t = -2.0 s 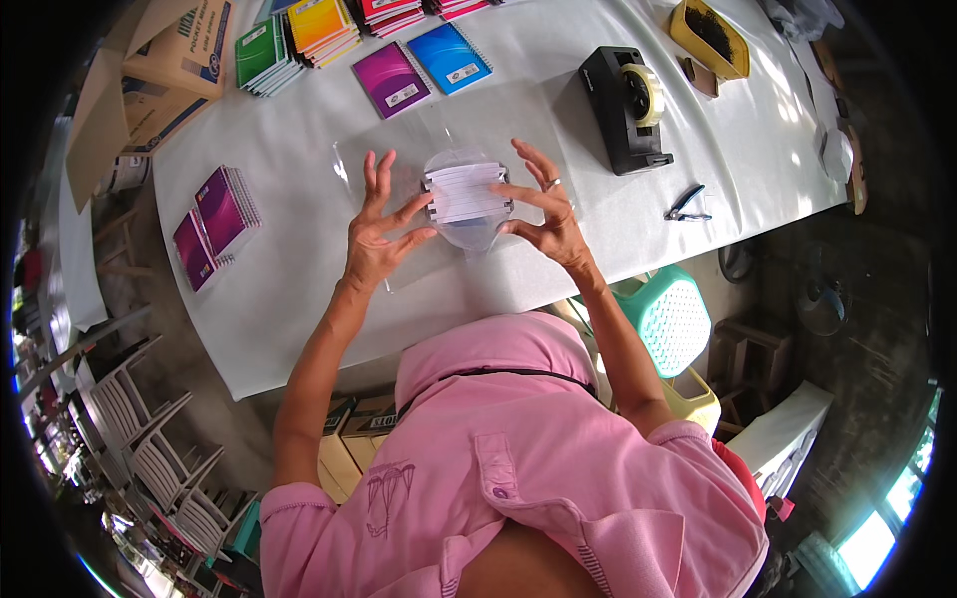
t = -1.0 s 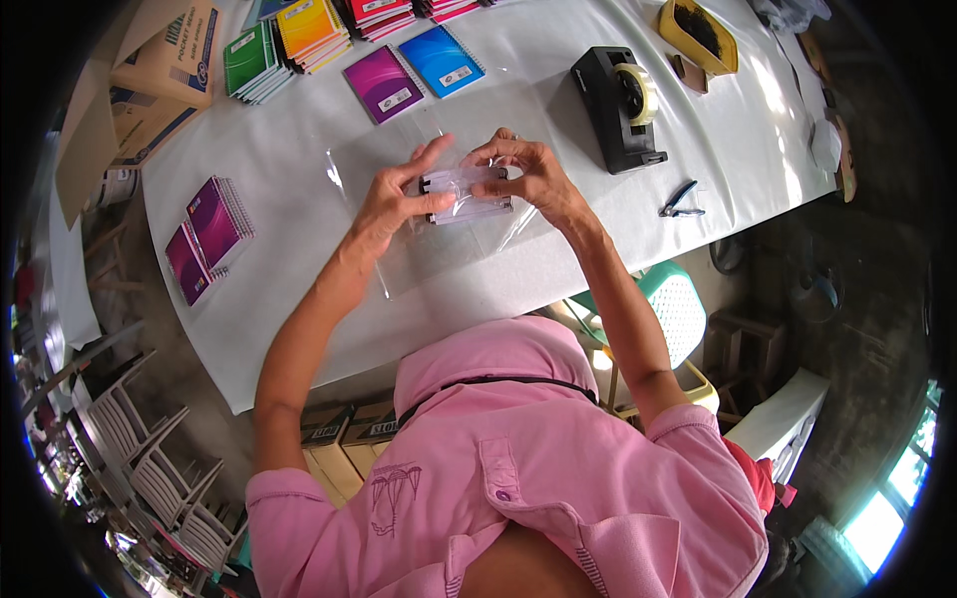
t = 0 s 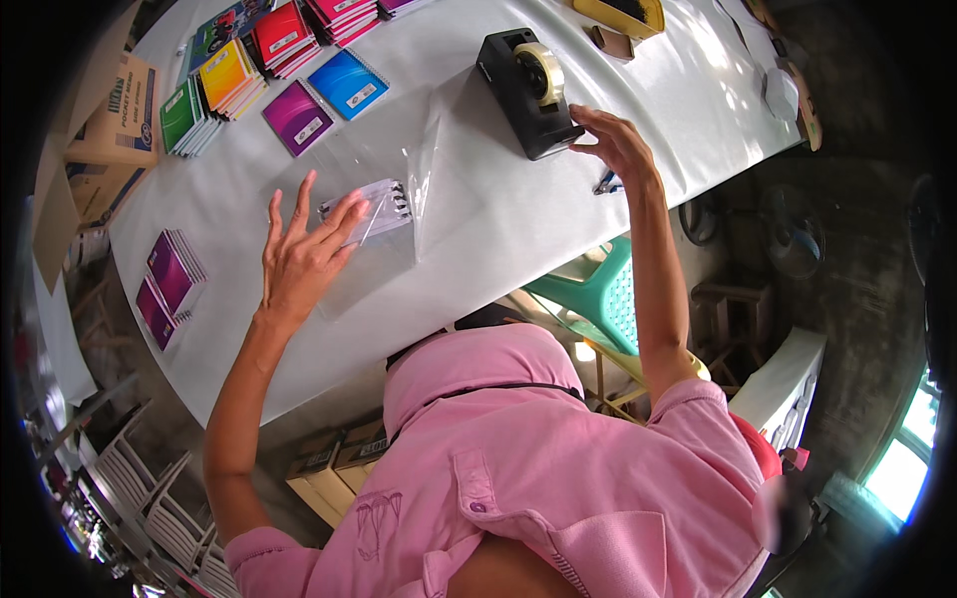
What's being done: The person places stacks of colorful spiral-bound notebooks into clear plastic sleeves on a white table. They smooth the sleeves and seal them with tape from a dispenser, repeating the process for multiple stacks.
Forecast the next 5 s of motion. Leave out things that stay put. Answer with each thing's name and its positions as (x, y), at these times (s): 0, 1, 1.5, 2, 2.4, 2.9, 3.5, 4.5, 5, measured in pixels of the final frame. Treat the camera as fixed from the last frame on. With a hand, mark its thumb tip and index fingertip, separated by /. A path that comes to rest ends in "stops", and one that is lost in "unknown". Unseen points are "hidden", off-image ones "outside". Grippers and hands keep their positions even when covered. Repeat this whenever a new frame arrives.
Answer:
plastic-wrapped stack of purple notebooks: (374, 211) (386, 212) (396, 245) (273, 232) (153, 263) (162, 275) stops
clear plastic sleeve: hidden hidden hidden hidden (309, 235) (348, 229) (385, 240) (374, 213) (375, 221)
left hand: (341, 248)/(365, 202) (366, 240)/(370, 192) (361, 205)/(380, 178) (226, 247)/(255, 200) (292, 237)/(280, 212) (389, 283)/(373, 224) (386, 232)/(385, 193) (423, 237)/(420, 196) (427, 239)/(468, 200)
right hand: (591, 110)/(575, 115) (385, 238)/(395, 255) (436, 212)/(419, 248) (252, 248)/(277, 206) (150, 247)/(161, 247) (387, 172)/(375, 133) (479, 215)/(458, 186) (533, 152)/(583, 107) (511, 133)/(552, 111)

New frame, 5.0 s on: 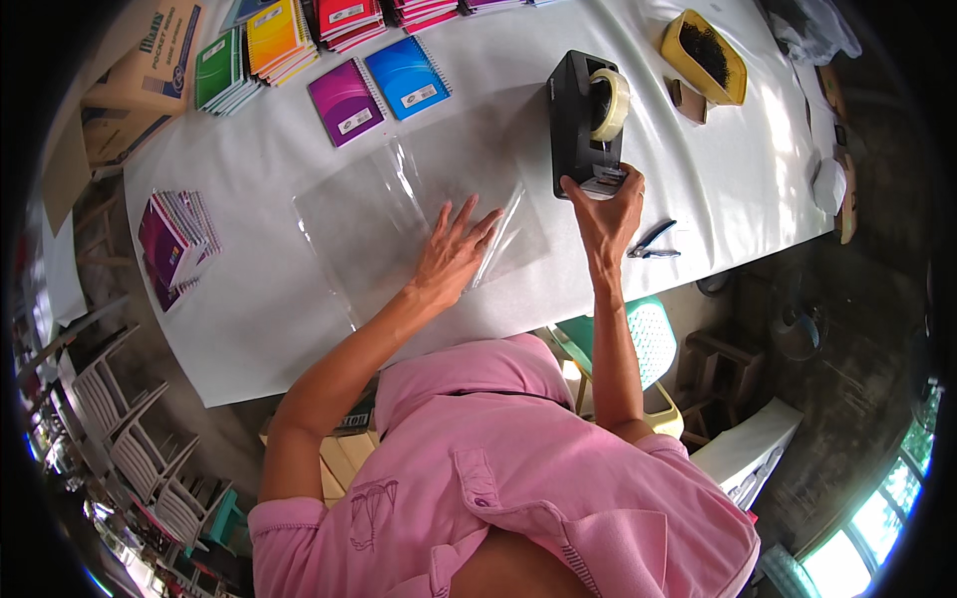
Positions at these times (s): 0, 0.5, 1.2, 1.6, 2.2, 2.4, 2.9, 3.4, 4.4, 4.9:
black tape dispenser: (588, 124) (573, 140) (546, 142) stops
stack of multicolored spiral notebooks: hidden hidden hidden outside (377, 71) (364, 67) (341, 77) (310, 109) (264, 149) (282, 128)
left hand: (456, 259)/(507, 231) (467, 272)/(514, 243) (469, 245)/(491, 195) (430, 61)/(455, 65) (358, 70)/(370, 61) (332, 67)/(362, 53) (309, 78)/(335, 61) (278, 116)/(296, 99) (223, 172)/(246, 147) (247, 138)/(269, 119)
right hand: (570, 182)/(617, 170) (545, 204)/(598, 190) (522, 33)/(517, 13) (514, 14)/(505, 8) outside outside (385, 46)/(395, 39) outside (213, 99)/(196, 105) (239, 91)/(208, 88)

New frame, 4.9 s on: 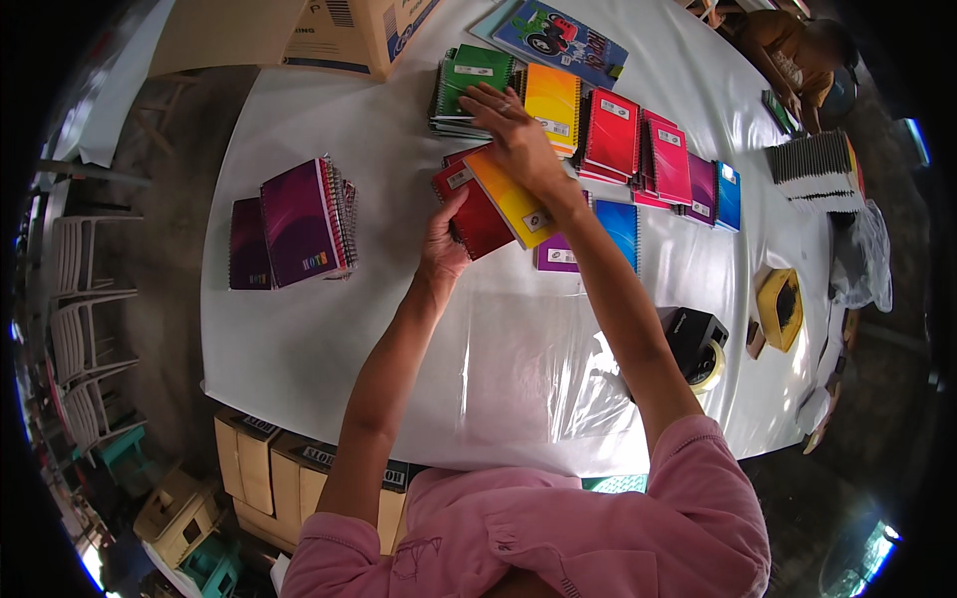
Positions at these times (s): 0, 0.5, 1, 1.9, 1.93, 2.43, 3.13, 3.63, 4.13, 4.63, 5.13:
stack of multicolored spiral notebooks: (490, 202) (491, 202) (466, 206) (546, 216) (547, 216) (564, 238) (589, 232) (596, 228) (599, 225) (598, 235) (628, 275)
blue spiral notebook: (727, 194) (727, 194) (727, 194) (727, 194) (727, 194) (727, 194) (727, 194) (727, 194) (727, 194) (741, 184) (618, 265)
left hand: (457, 186)/(473, 175) (463, 205)/(475, 186) (430, 199)/(438, 185) (491, 196)/(527, 193) (496, 200)/(526, 195) (533, 222)/(545, 209) (561, 217)/(567, 206) (568, 212)/(574, 199) (559, 206)/(577, 198) (565, 220)/(578, 207) (594, 262)/(606, 244)
right hand: (483, 131)/(461, 99) (534, 196)/(534, 165) (520, 180)/(495, 161) (587, 117)/(579, 96) (596, 129)/(587, 106) (684, 180)/(673, 177) (688, 159)/(694, 169) (672, 168)/(688, 175) (667, 204)/(681, 199) (765, 203)/(765, 195) (662, 296)/(665, 240)

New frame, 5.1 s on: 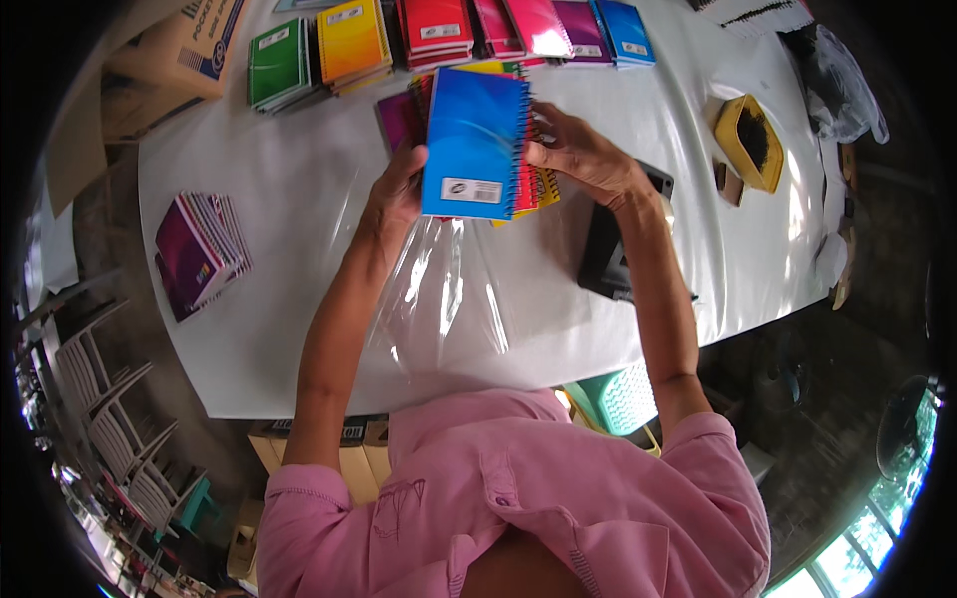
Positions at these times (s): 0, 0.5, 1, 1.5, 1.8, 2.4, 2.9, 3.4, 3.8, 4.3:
stack of multicolored spiral notebooks: (481, 149) (469, 228) (463, 249) (468, 235) (569, 266) (584, 298) (586, 311) (551, 340) (546, 330) (567, 331)
blue spiral notebook: (474, 144) (479, 271) (476, 273) (473, 275) (578, 277) (601, 312) (602, 325) (578, 346) (564, 335) (583, 336)
clear plastic sleeve: (446, 284) (446, 284) (446, 284) (446, 284) (391, 257) (438, 273) (416, 265) (438, 290) (393, 295) (300, 244)
left hand: (423, 153)/(461, 128) (465, 283)/(414, 160) (470, 284)/(410, 187) (453, 266)/(417, 203) (432, 294)/(418, 254) (499, 319)/(528, 279) (423, 296)/(407, 260) (470, 320)/(477, 257) (424, 290)/(403, 252) (334, 246)/(305, 219)
right hand: (514, 155)/(523, 95) (473, 275)/(499, 181) (463, 299)/(482, 209) (466, 278)/(489, 208) (576, 270)/(573, 235) (606, 308)/(593, 259) (604, 319)/(590, 266) (579, 329)/(550, 290) (563, 323)/(541, 302) (592, 328)/(571, 293)

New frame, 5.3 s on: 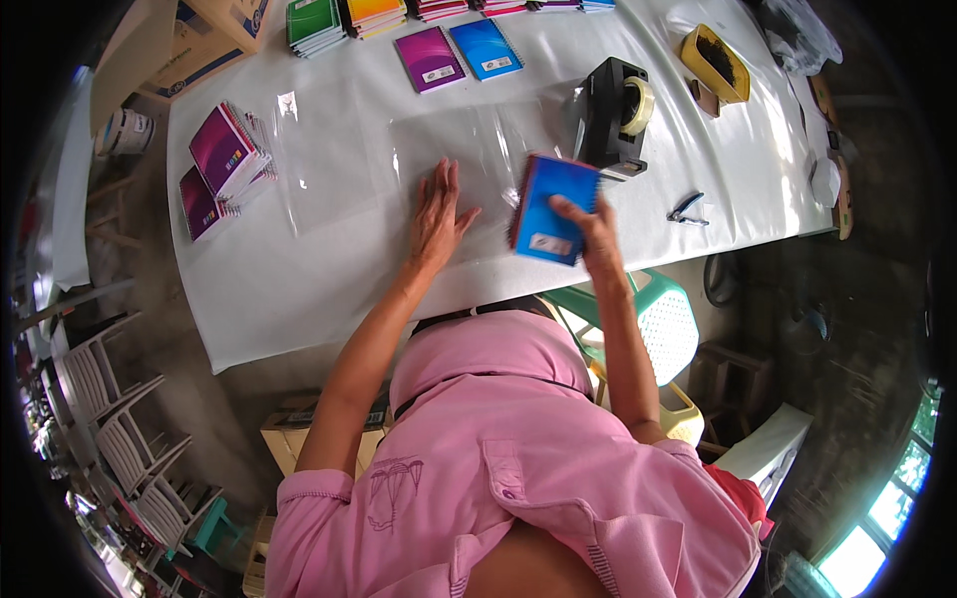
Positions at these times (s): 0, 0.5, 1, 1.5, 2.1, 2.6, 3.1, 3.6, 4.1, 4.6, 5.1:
stack of multicolored spiral notebooks: (553, 209) (476, 147) (530, 171) (506, 175) (500, 171) (497, 170) (506, 172) stops
blue spiral notebook: (556, 209) (474, 142) (528, 168) (505, 175) (524, 207) (550, 192) (517, 151) (505, 157) stops
clear plastic sleeve: (481, 172) (503, 183) (487, 182) (486, 186) (489, 182) (489, 182) (489, 182) (494, 181) (497, 183) stops
left hand: (476, 208)/(456, 163) (473, 211)/(460, 175) (468, 210)/(448, 171) (463, 212)/(439, 172) (462, 210)/(441, 173) (479, 183)/(461, 166) (475, 189)/(458, 165) (513, 220)/(540, 178) (514, 218)/(544, 177) (514, 216)/(541, 175) (480, 244)/(474, 206)
right hand: (557, 204)/(561, 185) (484, 134)/(477, 137) (537, 166)/(523, 156) (512, 172)/(528, 164) (540, 195)/(546, 181) (557, 172)/(575, 178) (551, 131)/(552, 141) (567, 218)/(556, 202) (563, 230)/(560, 217) (569, 237)/(562, 226) (555, 235)/(548, 225)

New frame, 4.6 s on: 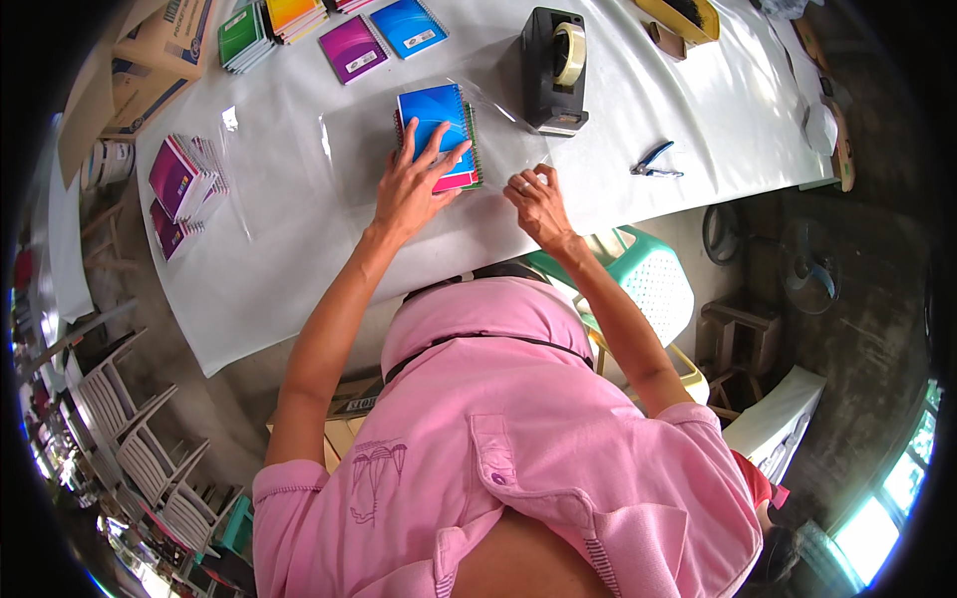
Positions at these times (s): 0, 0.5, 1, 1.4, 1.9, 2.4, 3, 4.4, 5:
stack of multicolored spiral notebooks: (437, 139) (438, 141) (438, 141) (445, 154) (437, 149) (441, 149) (444, 154) (428, 159) (443, 154)
blue spiral notebook: (435, 130) (435, 135) (435, 135) (446, 148) (437, 143) (441, 143) (443, 151) (424, 157) (443, 153)
clear plastic sleeve: (434, 160) (436, 162) (431, 162) (438, 162) (423, 165) (419, 161) (417, 161) (411, 161) (423, 162)
left hand: (453, 190)/(470, 144) (424, 223)/(410, 186) (399, 173)/(378, 142) (426, 160)/(401, 138) (422, 158)/(397, 140) (450, 154)/(395, 127) (433, 155)/(389, 139) (405, 158)/(384, 149) (434, 150)/(393, 145)
right hand: (519, 204)/(510, 194) (503, 204)/(492, 194) (497, 156)/(493, 143) (540, 159)/(559, 151) (478, 178)/(472, 165) (474, 103)/(459, 90) (425, 115)/(422, 108) (465, 182)/(451, 151) (472, 234)/(466, 220)

